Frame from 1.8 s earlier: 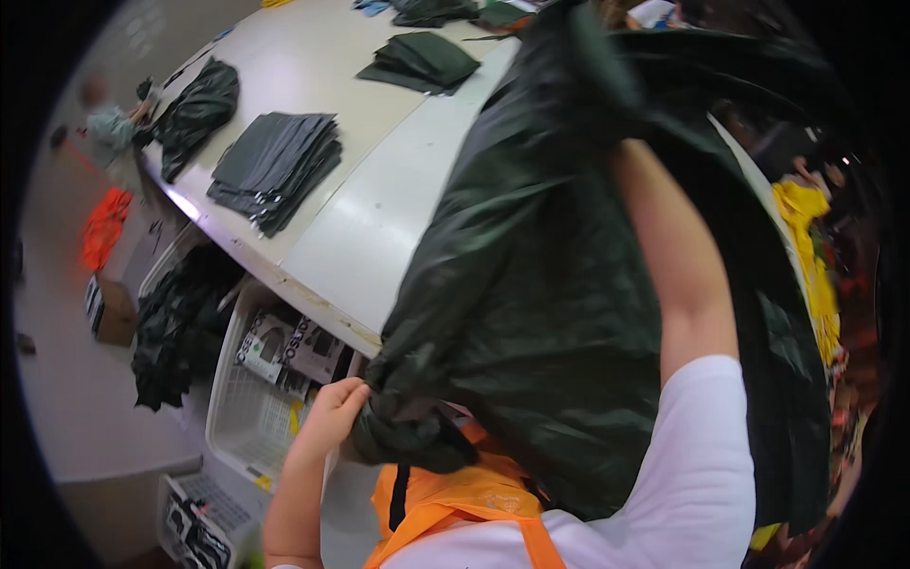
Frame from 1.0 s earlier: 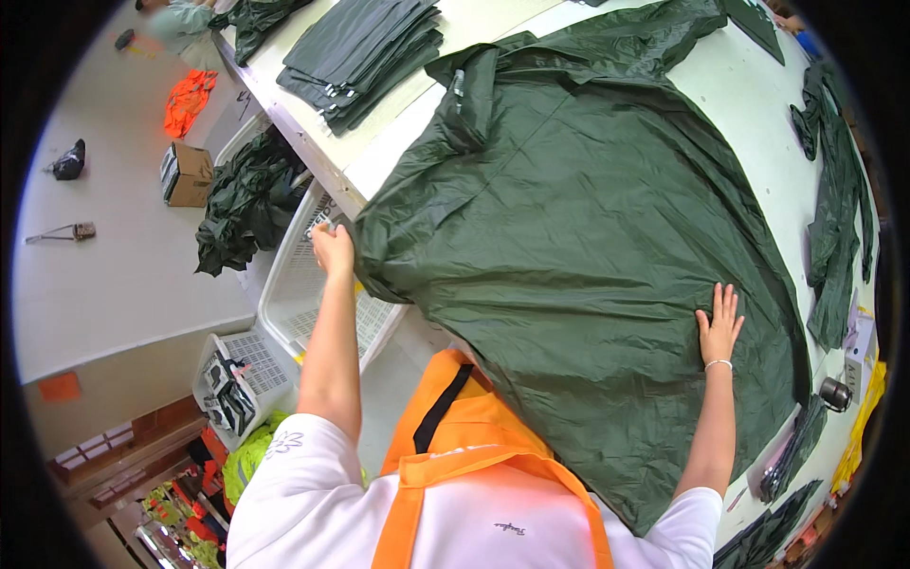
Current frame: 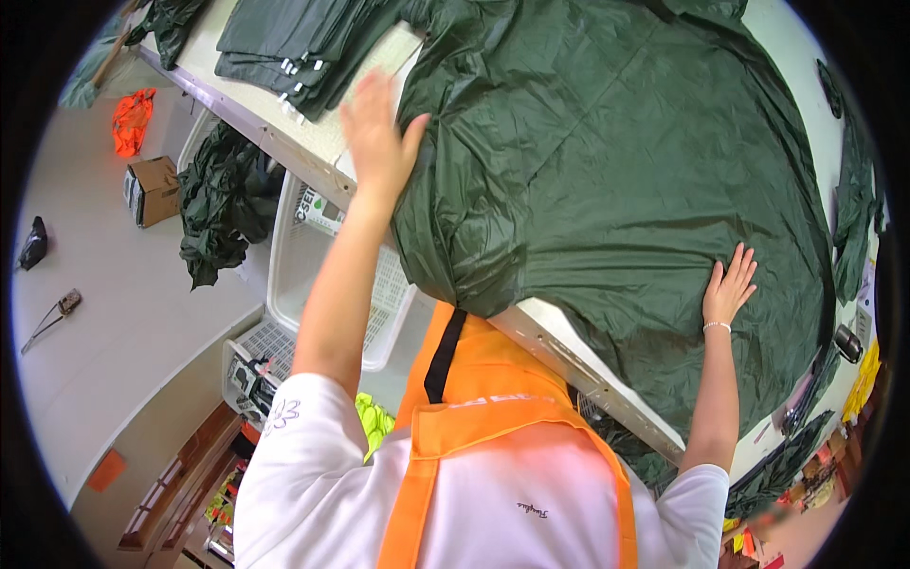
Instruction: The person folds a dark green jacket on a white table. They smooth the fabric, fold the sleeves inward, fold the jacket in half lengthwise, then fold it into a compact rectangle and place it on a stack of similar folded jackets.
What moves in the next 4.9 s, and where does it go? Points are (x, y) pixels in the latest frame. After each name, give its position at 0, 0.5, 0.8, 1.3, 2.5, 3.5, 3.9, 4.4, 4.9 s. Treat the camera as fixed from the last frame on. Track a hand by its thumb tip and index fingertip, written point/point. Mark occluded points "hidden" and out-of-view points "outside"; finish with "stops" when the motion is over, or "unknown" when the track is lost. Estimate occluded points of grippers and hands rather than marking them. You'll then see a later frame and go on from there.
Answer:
dark green jacket: (611, 185) (593, 214) (632, 250) (703, 302) (665, 282) (680, 231) (651, 222) (664, 238) (720, 278)
left hand: (425, 131)/(388, 91) (346, 258)/(350, 255) (449, 218)/(439, 183) (472, 223)/(461, 182) (333, 234)/(341, 227) (400, 138)/(398, 127) (415, 133)/(388, 131) (420, 135)/(395, 123) (464, 164)/(502, 125)
right hand: (718, 265)/(741, 247) (626, 271)/(656, 243) (615, 269)/(652, 243) (679, 455)/(682, 459) (683, 462)/(670, 463) (721, 374)/(740, 366) (603, 354)/(596, 346) (587, 343)/(577, 325) (768, 388)/(773, 389)

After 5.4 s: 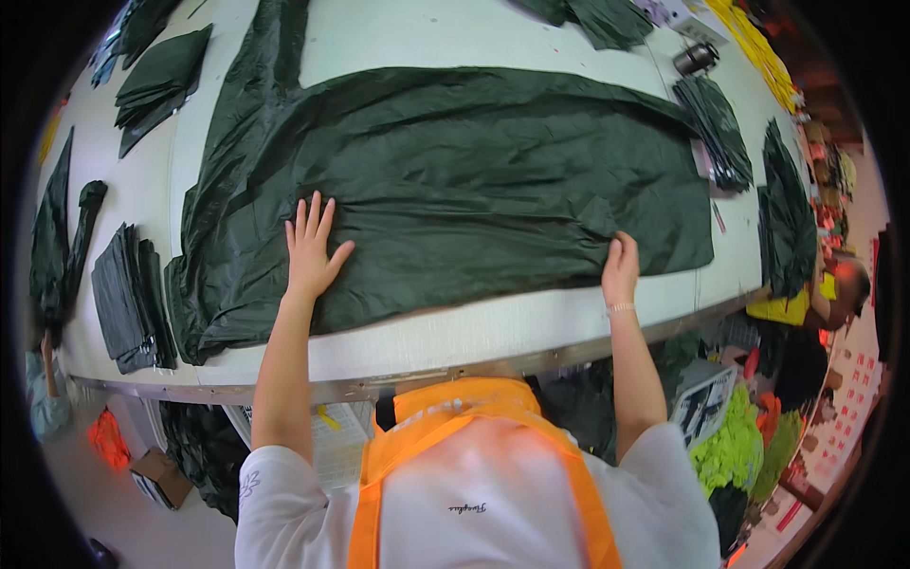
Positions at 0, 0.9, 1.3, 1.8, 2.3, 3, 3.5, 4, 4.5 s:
dark green jacket: (448, 192) (459, 201) (458, 188) (479, 153) (480, 223) (459, 279) (457, 275) stops
left hand: (351, 249)/(330, 204) (245, 129)/(204, 121) (242, 130)/(208, 126) (184, 124)/(171, 142) (234, 332)/(212, 324) (419, 302)/(400, 257) (445, 303)/(422, 260) stops
right hand: (612, 237)/(616, 234) (593, 99)/(587, 82) (613, 95)/(612, 98) (674, 81)/(677, 70) (660, 250)/(657, 240) (534, 284)/(530, 273) (499, 277)/(499, 276) (558, 349)/(559, 346) (494, 283)/(497, 283)

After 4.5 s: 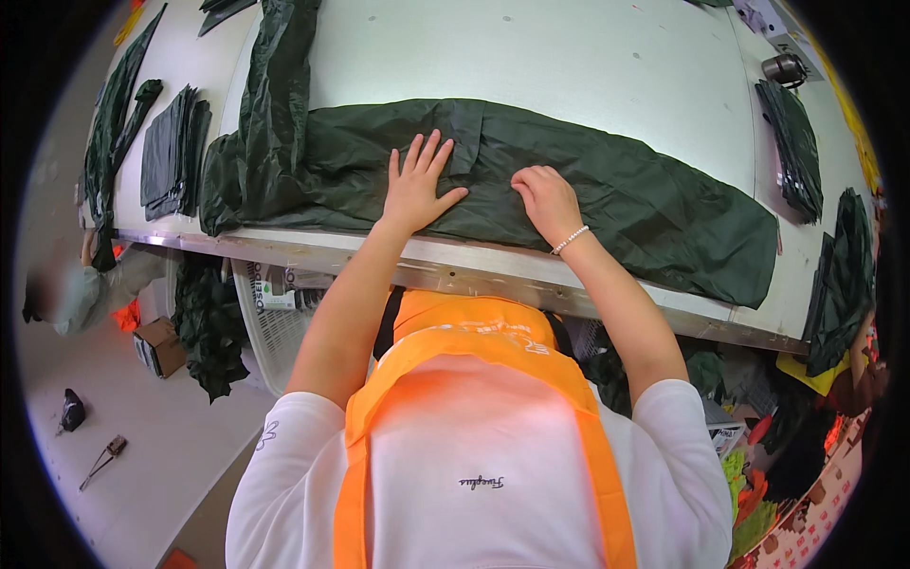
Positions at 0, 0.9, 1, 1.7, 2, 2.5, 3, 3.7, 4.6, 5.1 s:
dark green jacket: (486, 174) (552, 191) (552, 191) (517, 178) (509, 167) (509, 165) (500, 160) (472, 169) (411, 181) (391, 157)
small thread snips: hidden (771, 223) (773, 234) (731, 181) (565, 184) (551, 185) (540, 180) hidden hidden hidden
left hand: (461, 191)/(448, 142) (434, 193)/(429, 146) (434, 194)/(428, 146) (520, 184)/(516, 172) (514, 174)/(510, 171) (515, 178)/(514, 174) (514, 174)/(511, 171) (344, 382)/(339, 391) (238, 261)/(237, 260) (247, 150)/(229, 118)
right hand: (517, 185)/(520, 186) (766, 238)/(772, 231) (765, 237)/(771, 231) (730, 187)/(735, 175) (565, 195)/(567, 180) (550, 193)/(552, 181) (545, 185)/(546, 179) (766, 184)/(772, 187) outside unknown

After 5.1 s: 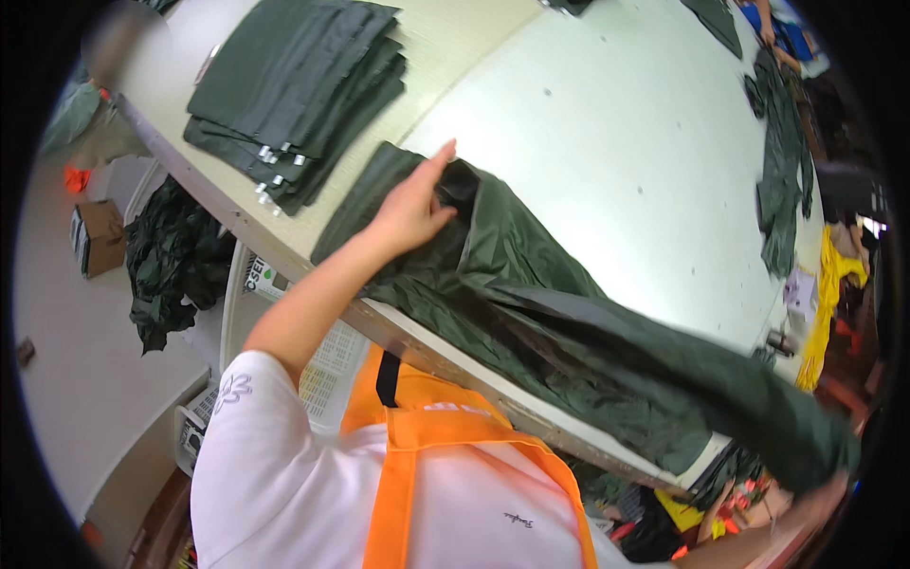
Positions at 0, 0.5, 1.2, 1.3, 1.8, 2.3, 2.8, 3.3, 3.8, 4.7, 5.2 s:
dark green jacket: (569, 327) (521, 330) (544, 307) (538, 301) (516, 301) (520, 300) (545, 308) (540, 264) (574, 286) (506, 242) (503, 258)
left hand: (438, 212)/(446, 151) (422, 185)/(430, 176) (538, 282)/(514, 225) (531, 245)/(506, 192) (488, 236)/(454, 195) (481, 223)/(445, 181) (583, 321)/(595, 283) (605, 371)/(623, 336) (616, 371)/(630, 336) (605, 367)/(606, 351) (574, 421)/(574, 399)

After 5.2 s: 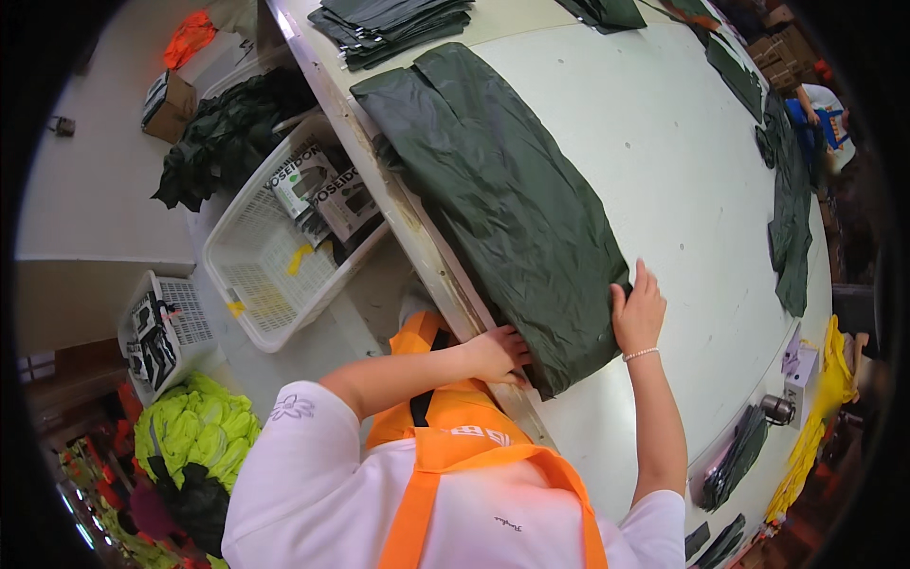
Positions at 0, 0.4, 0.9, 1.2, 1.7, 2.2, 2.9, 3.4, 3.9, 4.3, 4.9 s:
dark green jacket: (505, 220) (496, 200) (487, 165) (467, 140) (457, 137) (458, 145) (458, 147) (486, 148) (486, 196) (494, 202) (499, 213)
left hand: (522, 385)/(530, 358) (425, 182)/(421, 176) (431, 69)/(419, 71) (418, 69)/(415, 76) (400, 40)/(394, 49) (397, 119)/(394, 136) (396, 130)/(391, 118) (376, 149)/(413, 160) (389, 180)/(389, 198) (466, 191)/(472, 145) (457, 195)/(466, 147)
right hand: (612, 287)/(631, 270) (525, 289)/(544, 248) (423, 122)/(437, 123) (451, 107)/(460, 107) (450, 116)/(460, 119) (440, 110)/(451, 112) (492, 88)/(499, 71) (509, 78)/(518, 100) (497, 120)/(506, 125) (455, 111)/(478, 94) (531, 139)/(534, 145)

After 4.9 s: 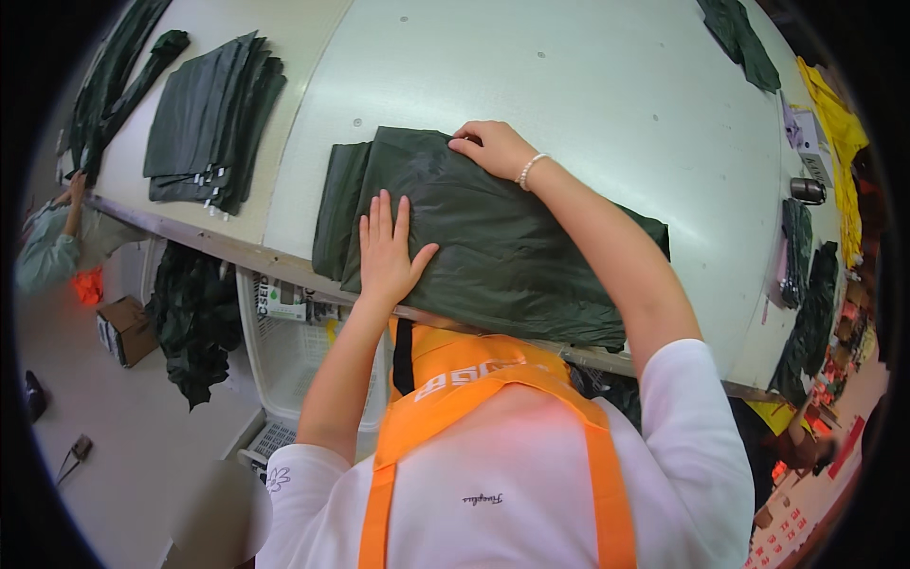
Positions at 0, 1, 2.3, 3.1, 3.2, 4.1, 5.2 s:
dark green jacket: (483, 235) (508, 250) (519, 236) (517, 244) (524, 241) (557, 270) (533, 268)
left hand: (433, 246)/(402, 198) (558, 264)/(552, 214) (510, 258)/(534, 251) (434, 200)/(432, 200) (439, 191)/(439, 191) (535, 251)/(529, 212) (502, 317)/(460, 293)
right hand: (452, 140)/(457, 137) (644, 280)/(660, 268) (584, 230)/(587, 236) (554, 147)/(541, 158) (562, 146)/(548, 153) (607, 230)/(611, 210) (566, 284)/(586, 259)

